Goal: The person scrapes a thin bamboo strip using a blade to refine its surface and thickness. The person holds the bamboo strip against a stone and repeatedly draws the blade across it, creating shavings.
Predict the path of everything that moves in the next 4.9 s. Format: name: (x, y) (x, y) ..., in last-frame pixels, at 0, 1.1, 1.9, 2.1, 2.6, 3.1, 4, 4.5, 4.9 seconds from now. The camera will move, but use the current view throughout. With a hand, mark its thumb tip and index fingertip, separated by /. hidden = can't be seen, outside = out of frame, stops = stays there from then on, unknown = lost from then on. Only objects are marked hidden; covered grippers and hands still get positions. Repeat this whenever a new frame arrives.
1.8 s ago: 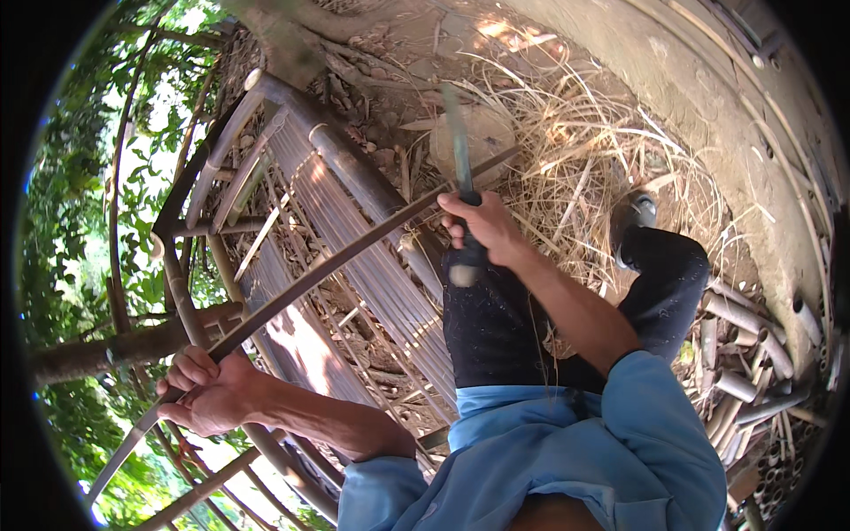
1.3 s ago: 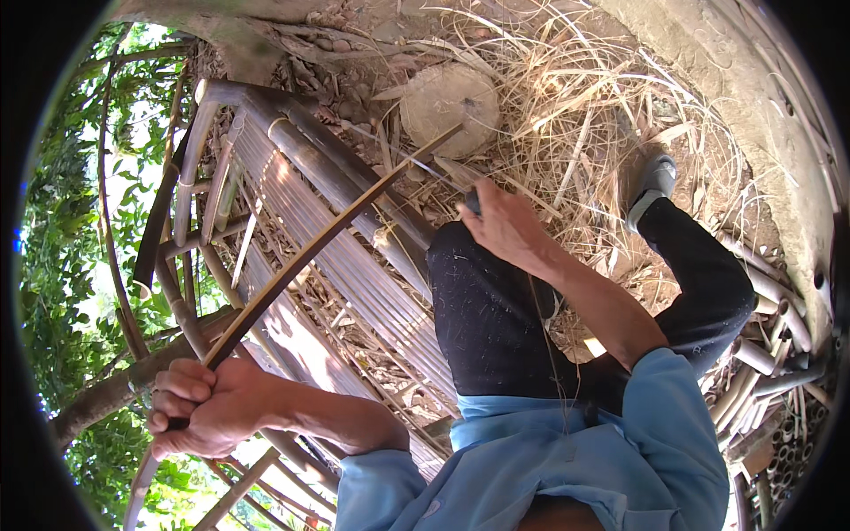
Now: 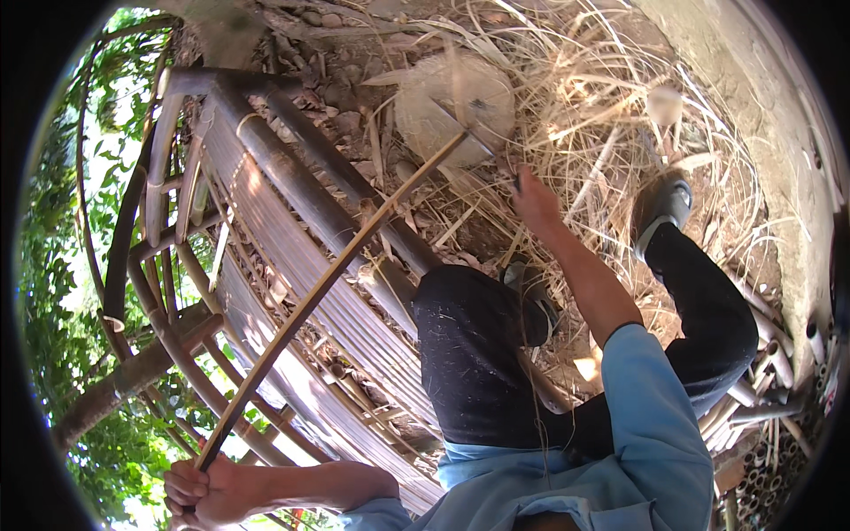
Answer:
long knife with black handle: (486, 146) (295, 107) (242, 282) (261, 294) (249, 269) (246, 266) (241, 275) (239, 266) (224, 257)
thin bamboo strip: (286, 335) (303, 413) (383, 408) (384, 410) (378, 400) (376, 403) (367, 412) (364, 414) (349, 408)
left hand: (169, 511)/(180, 500) (307, 441)/(296, 441) (467, 473)/(478, 462) (461, 465)/(472, 455) (437, 459)/(449, 450) (434, 465)/(443, 454) (428, 483)/(429, 468) (422, 489)/(422, 475) (392, 478)/(410, 473)
right hand: (512, 185)/(520, 174) (313, 181)/(332, 160) (287, 313)/(286, 291) (299, 316)/(299, 295) (289, 294)/(291, 275) (284, 290)/(285, 272) (278, 299)/(279, 286) (272, 296)/(272, 282) (260, 291)/(265, 279)

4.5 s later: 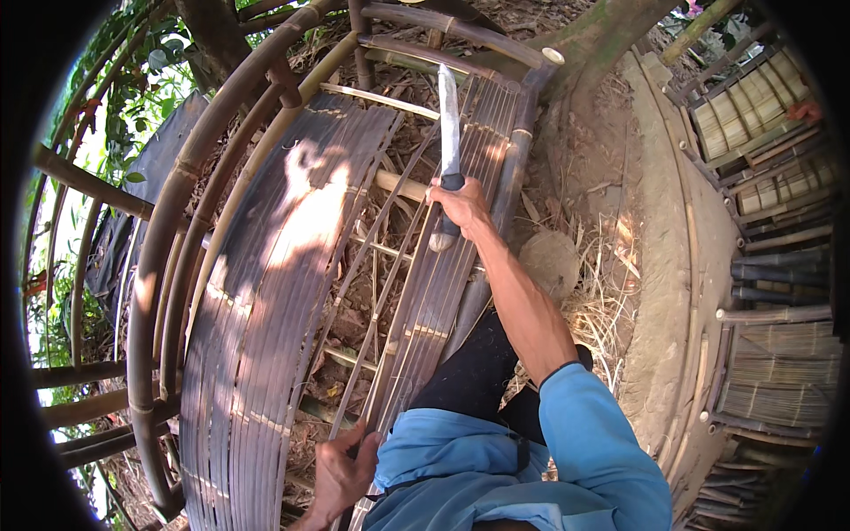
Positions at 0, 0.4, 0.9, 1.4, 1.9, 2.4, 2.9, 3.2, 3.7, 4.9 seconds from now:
long knife with black handle: (450, 155) (463, 143) (367, 302) (341, 357) (374, 377) (356, 371) (355, 372) (357, 371) (367, 366) (371, 394)
thin bamboo strip: (390, 332) (390, 315) (375, 358) (349, 428) (357, 441) (359, 440) (358, 440) (362, 441) (362, 436) (358, 431)
left hand: (372, 438)/(363, 427) (362, 407)/(364, 415) (373, 376)/(360, 359) (314, 482)/(297, 492) (330, 499)/(309, 510) (331, 499)/(312, 508) (332, 497)/(324, 505) (334, 498)/(330, 506) (333, 497)/(332, 505) (326, 500)/(312, 511)
right hand: (428, 192)/(433, 188) (429, 178)/(440, 182) (406, 322)/(403, 308) (372, 362)/(363, 351) (388, 382)/(372, 372) (381, 380)/(364, 364) (381, 383)/(361, 366) (385, 384)/(367, 366) (381, 380)/(362, 364) (387, 381)/(371, 376)

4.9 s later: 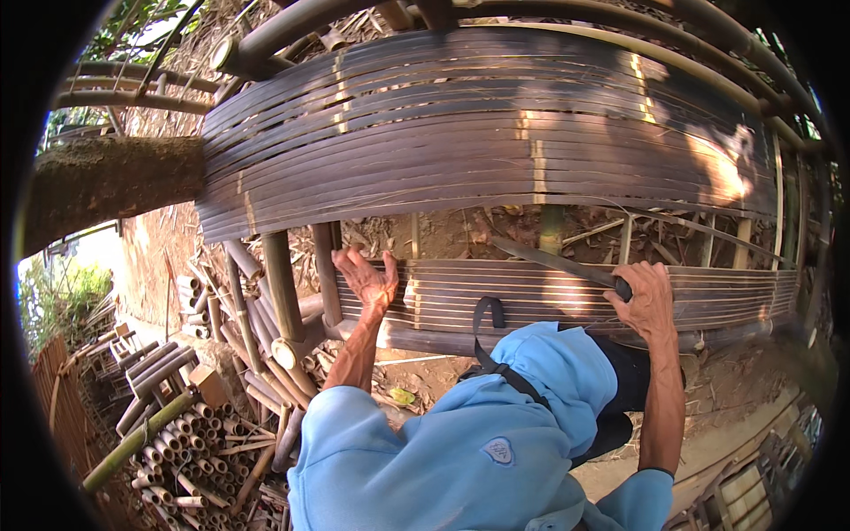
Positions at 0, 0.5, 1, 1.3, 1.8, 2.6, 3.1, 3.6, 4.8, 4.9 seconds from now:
long knife with black handle: (568, 267) (568, 295) (569, 293) (569, 293) (569, 293) (569, 293) (569, 293) (569, 293) (771, 275) (772, 279)
thin bamboo strip: (538, 200) (533, 226) (511, 252) (511, 252) (515, 255) (509, 253) (607, 229) stops
left hand: (387, 251)/(362, 242) (413, 229)/(392, 212) (387, 240)/(376, 249) (388, 240)/(381, 247) (385, 242)/(380, 247) (376, 242)/(373, 247) (457, 232)/(449, 217) (622, 253)/(614, 244) (605, 265)/(586, 258) (602, 262)/(585, 254)
right hand: (617, 293)/(624, 277) (607, 309)/(616, 286) (595, 266)/(613, 255) (601, 267)/(628, 263) (596, 270)/(625, 267) (600, 257)/(621, 244) (633, 276)/(656, 256) (609, 312)/(613, 299) (781, 274)/(781, 274) (784, 273)/(783, 271)

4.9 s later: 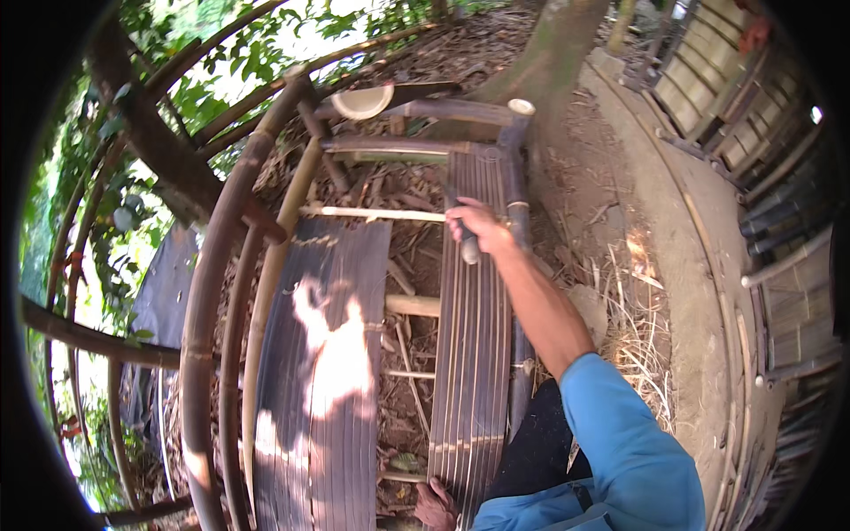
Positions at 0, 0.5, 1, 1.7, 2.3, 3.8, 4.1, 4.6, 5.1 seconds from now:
long knife with black handle: (464, 228) (620, 293) (633, 313) (676, 386) (679, 394) (660, 389) (670, 368) (604, 345) (607, 361)
thin bamboo strip: (379, 385) (364, 430) (350, 414) (418, 392) (405, 357) (609, 417) (621, 415) (628, 405) (602, 347)
left hand: (438, 476)/(432, 482) (371, 487)/(362, 483) (371, 483)/(361, 475) (525, 431)/(530, 404) (230, 392)/(248, 394) unknown
right hand: (453, 211)/(453, 205) (608, 331)/(608, 307) (624, 349)/(621, 331) (655, 378)/(656, 380) (664, 398)/(667, 394) (649, 442)/(664, 434) (657, 427)/(664, 422) (601, 376)/(606, 375) (607, 388)/(615, 384)

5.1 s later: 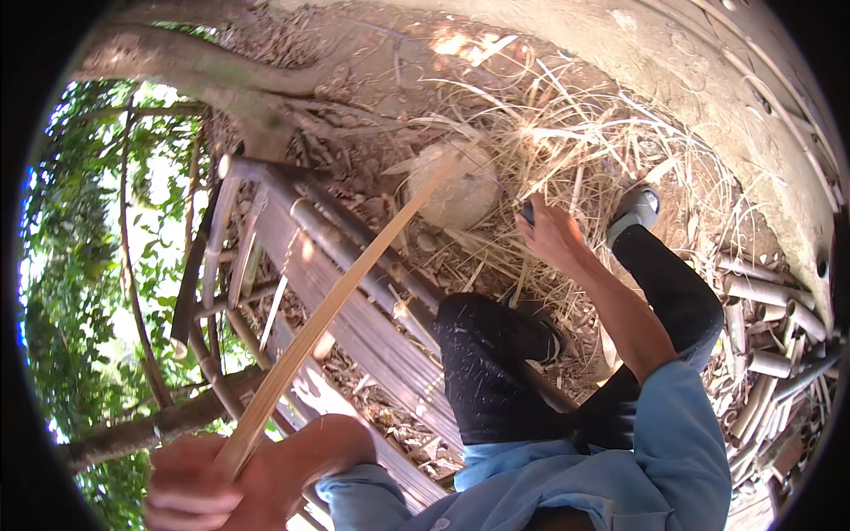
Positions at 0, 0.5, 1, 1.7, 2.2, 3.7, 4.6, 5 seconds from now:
long knife with black handle: (502, 190) (457, 313) (374, 363) (440, 207) (433, 210) (407, 327) (465, 187) (463, 194)
thin bamboo strip: (305, 339) (332, 463) (344, 426) (349, 345) (346, 322) (321, 407) (328, 325) (329, 318)
left hand: outside outside outside outside (164, 516)/(154, 499) outside/(273, 512) (175, 490)/(202, 481) (161, 461)/(178, 448)
right hand: (518, 223)/(528, 206) (483, 345)/(502, 323) (459, 358)/(475, 340) (484, 259)/(492, 248) (484, 234)/(493, 223) (439, 364)/(447, 357) (486, 237)/(486, 229) (501, 220)/(502, 212)

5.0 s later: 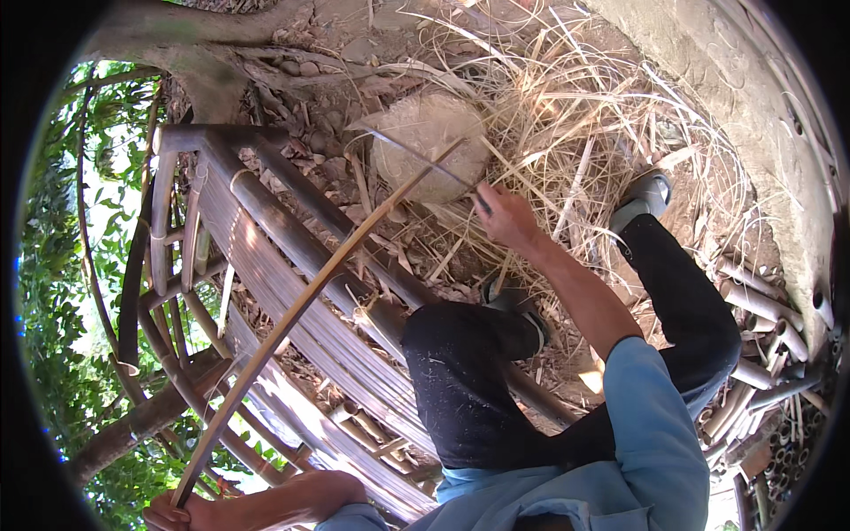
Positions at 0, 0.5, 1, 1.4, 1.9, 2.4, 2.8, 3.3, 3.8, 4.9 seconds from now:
long knife with black handle: (438, 169) (434, 221) (300, 440) (341, 311) (335, 320) (393, 205) (413, 191) (469, 208) (354, 296) (272, 383)
thin bamboo strip: (272, 342) (238, 476) (279, 530) (269, 490) (270, 430) (279, 376) (288, 357) (236, 425) (245, 452) (233, 530)
right hand: (484, 203)/(486, 193) (468, 279)/(483, 263) (416, 442)/(420, 430) (435, 355)/(443, 348) (438, 303)/(440, 292) (448, 254)/(455, 247) (474, 224)/(480, 218) (483, 235)/(487, 219) (432, 327)/(430, 314) (404, 430)/(398, 414)

